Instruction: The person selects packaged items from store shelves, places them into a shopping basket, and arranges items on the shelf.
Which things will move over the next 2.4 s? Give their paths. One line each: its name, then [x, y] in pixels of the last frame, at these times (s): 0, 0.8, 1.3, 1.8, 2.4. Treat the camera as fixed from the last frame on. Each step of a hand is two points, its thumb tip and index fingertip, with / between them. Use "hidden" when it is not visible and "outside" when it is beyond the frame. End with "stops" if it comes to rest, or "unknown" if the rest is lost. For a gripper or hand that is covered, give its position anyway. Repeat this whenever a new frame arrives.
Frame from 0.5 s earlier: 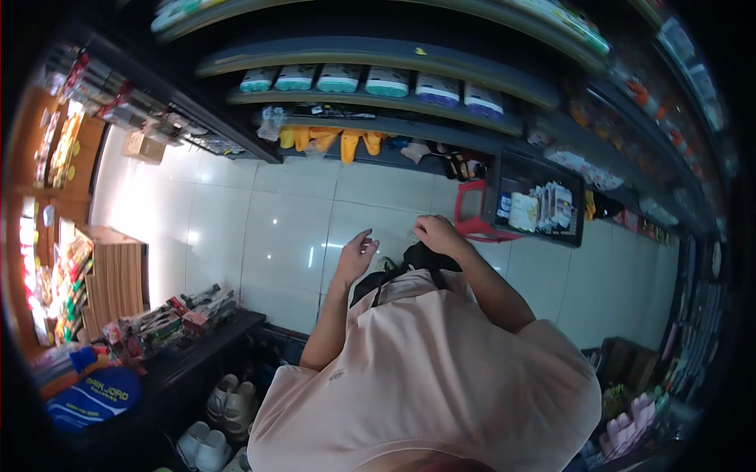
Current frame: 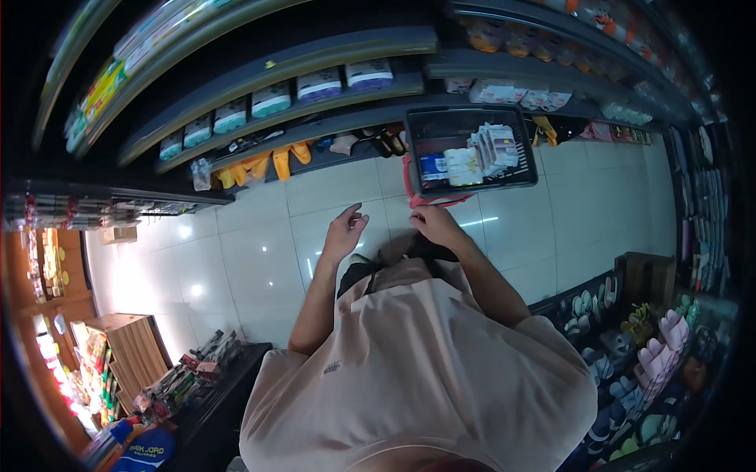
white packet with yellow flower print: [463, 166] [463, 166] [461, 165] [455, 155] [435, 164]
left hand: [365, 218]/[358, 205] [450, 192]/[437, 184] [448, 199]/[435, 194] [450, 184]/[437, 178] [436, 173]/[424, 175]
right hand: [412, 220]/[414, 219] [468, 176]/[473, 174] [462, 173]/[476, 167] [465, 160]/[467, 159] [457, 156]/[463, 151]

